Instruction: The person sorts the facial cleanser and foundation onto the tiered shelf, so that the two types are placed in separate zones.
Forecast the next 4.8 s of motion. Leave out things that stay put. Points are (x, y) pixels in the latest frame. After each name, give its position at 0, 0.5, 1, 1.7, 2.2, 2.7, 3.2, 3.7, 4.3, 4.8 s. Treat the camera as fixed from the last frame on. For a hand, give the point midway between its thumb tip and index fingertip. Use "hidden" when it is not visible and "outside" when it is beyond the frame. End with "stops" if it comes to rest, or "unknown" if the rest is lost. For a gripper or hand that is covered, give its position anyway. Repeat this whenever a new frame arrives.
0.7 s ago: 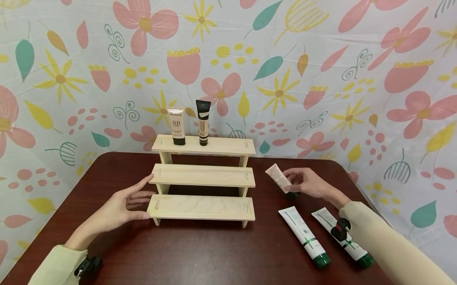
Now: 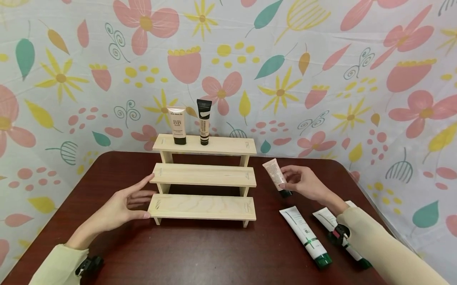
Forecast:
beige foundation tube with black cap: (277, 178) (276, 172) (271, 156) (242, 132) (234, 127) stops
right hand: (287, 179) (286, 173) (279, 159) (251, 135) (242, 130) (239, 130) (239, 130) (240, 131) (253, 135) (279, 153)

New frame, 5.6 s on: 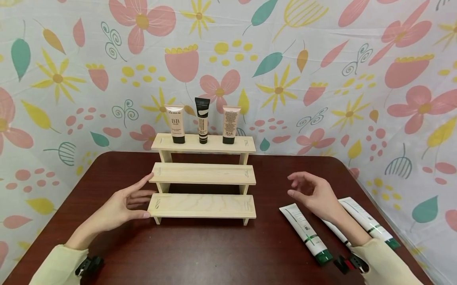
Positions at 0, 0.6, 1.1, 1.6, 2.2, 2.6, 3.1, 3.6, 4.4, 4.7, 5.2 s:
white facial cleanser tube with green cap: (305, 233) (305, 233) (305, 233) (306, 233) (301, 230) (300, 230) (299, 231) (297, 233) (296, 224) (294, 218) (281, 201)
right hand: (295, 186) (308, 213) (312, 223) (315, 227) (310, 225) (309, 225) (306, 227) (303, 231) (305, 225) (302, 219) (290, 202)

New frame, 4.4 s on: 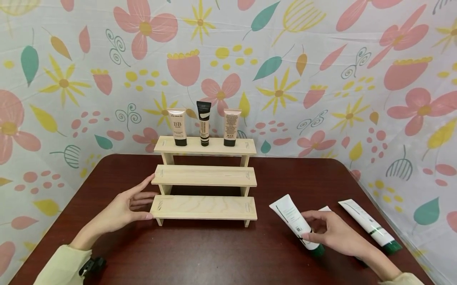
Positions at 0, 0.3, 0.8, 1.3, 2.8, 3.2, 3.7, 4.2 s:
white facial cleanser tube with green cap: (296, 225) (294, 218) (281, 202) (267, 190) (228, 162) (213, 157) (198, 153) (186, 153)
right hand: (306, 226) (303, 220) (290, 203) (275, 192) (235, 165) (220, 160) (206, 156) (194, 156)

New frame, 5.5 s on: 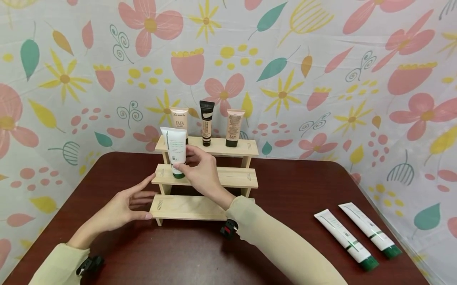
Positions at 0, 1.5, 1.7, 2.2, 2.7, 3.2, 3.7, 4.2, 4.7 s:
right hand: (184, 156) (211, 162) (223, 164) (256, 174) (289, 179) (322, 195) (342, 217) (353, 225) (353, 230)

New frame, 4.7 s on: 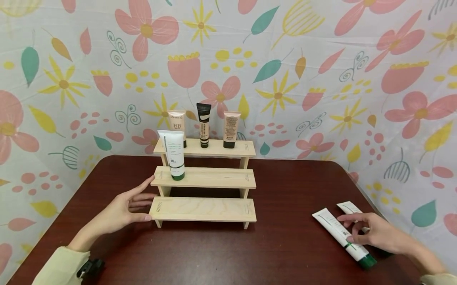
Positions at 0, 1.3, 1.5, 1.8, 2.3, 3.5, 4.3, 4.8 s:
white facial cleanser tube with green cap: (343, 237) (321, 228) (322, 229) (321, 229) (318, 230) (310, 231) (296, 217) (286, 209)
right hand: (351, 228) (327, 221) (329, 221) (331, 223) (328, 225) (319, 230) (306, 216) (295, 210)

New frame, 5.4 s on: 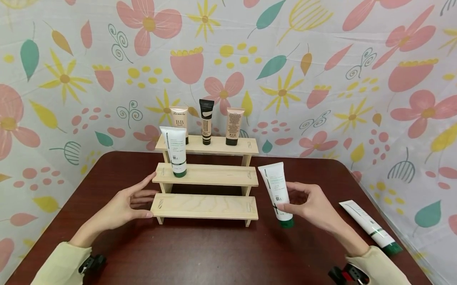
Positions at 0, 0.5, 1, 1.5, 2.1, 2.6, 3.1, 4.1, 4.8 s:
white facial cleanser tube with green cap: (278, 195) (264, 184) (248, 173) (231, 161) (212, 152) (208, 151) stops
right hand: (285, 196) (270, 185) (254, 175) (236, 164) (219, 153) (214, 153) (212, 153) (216, 154) (259, 164)

